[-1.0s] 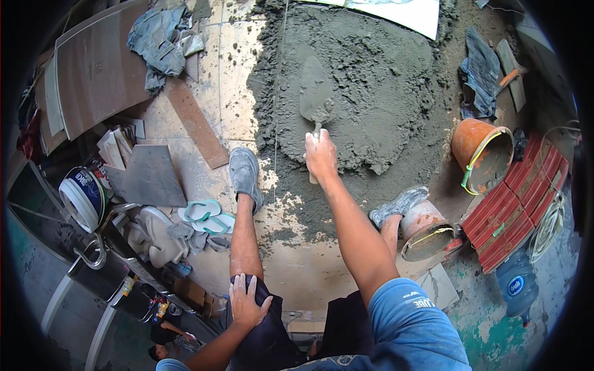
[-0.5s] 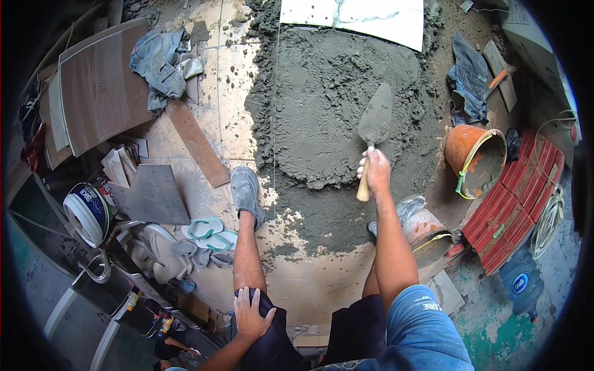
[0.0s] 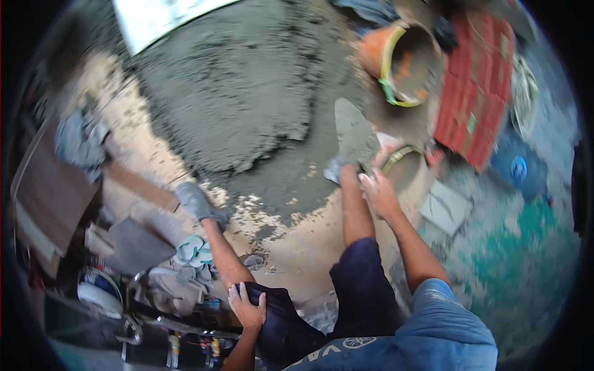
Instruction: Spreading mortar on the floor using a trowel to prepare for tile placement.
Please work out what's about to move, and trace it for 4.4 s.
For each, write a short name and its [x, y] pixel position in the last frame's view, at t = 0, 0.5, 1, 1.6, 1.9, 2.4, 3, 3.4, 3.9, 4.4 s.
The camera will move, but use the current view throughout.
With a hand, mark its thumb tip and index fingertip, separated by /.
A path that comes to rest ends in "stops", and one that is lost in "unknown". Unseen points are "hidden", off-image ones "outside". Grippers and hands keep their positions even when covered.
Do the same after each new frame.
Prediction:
pointed steel trowel with wooden handle: [357, 145] [387, 183] [386, 190] [329, 172] [191, 113] [209, 66] [206, 58] [198, 55] [195, 94] [194, 64]
right hand: [362, 177]/[366, 178] [391, 197]/[390, 199] [390, 207]/[391, 206] [345, 197]/[351, 194] [210, 131]/[216, 142] [232, 74]/[249, 71] [229, 55]/[240, 48] [217, 54]/[231, 50] [198, 110]/[204, 121] [203, 75]/[220, 72]

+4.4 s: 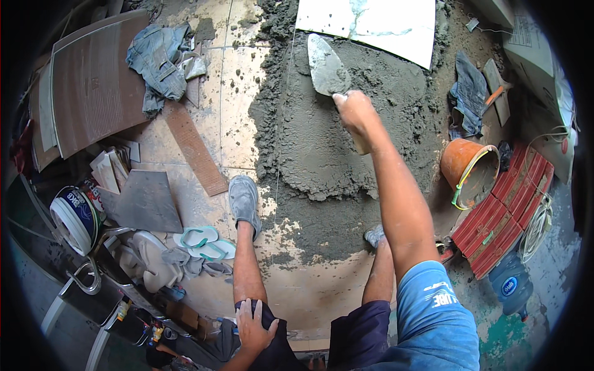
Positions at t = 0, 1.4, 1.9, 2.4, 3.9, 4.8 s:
pointed steel trowel with wooden handle: [330, 78] [426, 100] [351, 176] [321, 185] [389, 181] [383, 189]
right hand: [336, 95]/[345, 101] [436, 116]/[438, 131] [371, 183]/[376, 183] [334, 207]/[338, 206] [377, 201]/[380, 206] [403, 200]/[407, 192]

